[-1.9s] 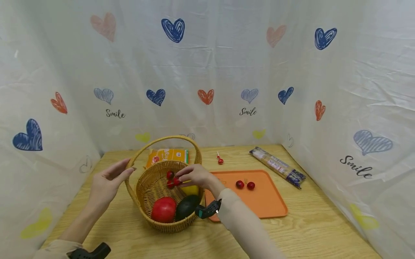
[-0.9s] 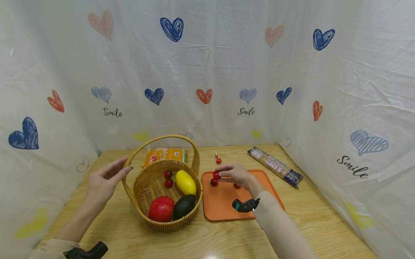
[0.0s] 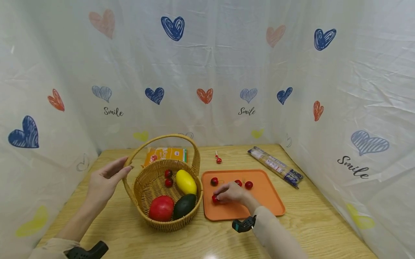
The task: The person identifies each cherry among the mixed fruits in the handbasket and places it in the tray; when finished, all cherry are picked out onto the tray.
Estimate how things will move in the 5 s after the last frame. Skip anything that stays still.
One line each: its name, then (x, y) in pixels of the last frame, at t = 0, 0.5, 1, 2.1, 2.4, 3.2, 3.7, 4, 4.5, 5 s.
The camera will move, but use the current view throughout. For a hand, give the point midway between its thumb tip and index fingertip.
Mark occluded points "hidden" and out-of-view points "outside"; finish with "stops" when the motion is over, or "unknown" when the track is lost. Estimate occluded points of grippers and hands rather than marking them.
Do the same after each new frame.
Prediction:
red cherry: (169, 183) (169, 183) (169, 183) (169, 183) (169, 183) (169, 183) (169, 183) (169, 183) (163, 184) (157, 186)
right hand: (214, 198) (214, 199) (219, 178) (175, 177) (160, 179) (163, 169) (161, 171) (156, 175) (154, 190) (152, 190)

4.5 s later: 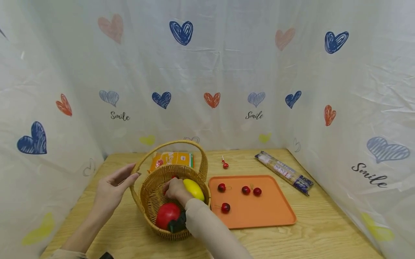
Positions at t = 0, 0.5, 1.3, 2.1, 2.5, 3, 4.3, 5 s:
red cherry: (169, 191) (164, 193) (168, 188) (187, 183) (210, 179) (247, 180) (247, 210) (247, 210)
right hand: (160, 196) (158, 196) (163, 189) (184, 183) (207, 179) (244, 180) (245, 211) (247, 184)

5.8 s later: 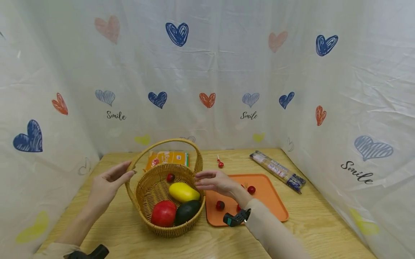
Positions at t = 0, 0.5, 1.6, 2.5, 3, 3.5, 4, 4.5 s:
red cherry: (171, 178) (171, 178) (171, 178) hidden hidden (169, 173) (162, 174) (162, 175)
right hand: (195, 180) (183, 177) (169, 168) (166, 167) (166, 176) (166, 175) (158, 173) (158, 174)

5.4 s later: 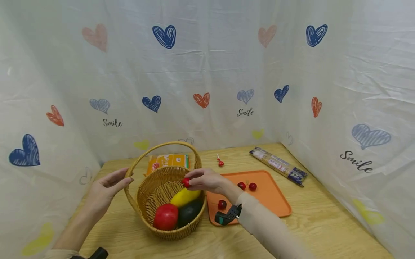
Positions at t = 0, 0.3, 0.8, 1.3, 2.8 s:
red cherry: (186, 183) (207, 177) (243, 174) (264, 180) (266, 198)
right hand: (184, 182) (205, 176) (243, 172) (263, 180) (264, 200)

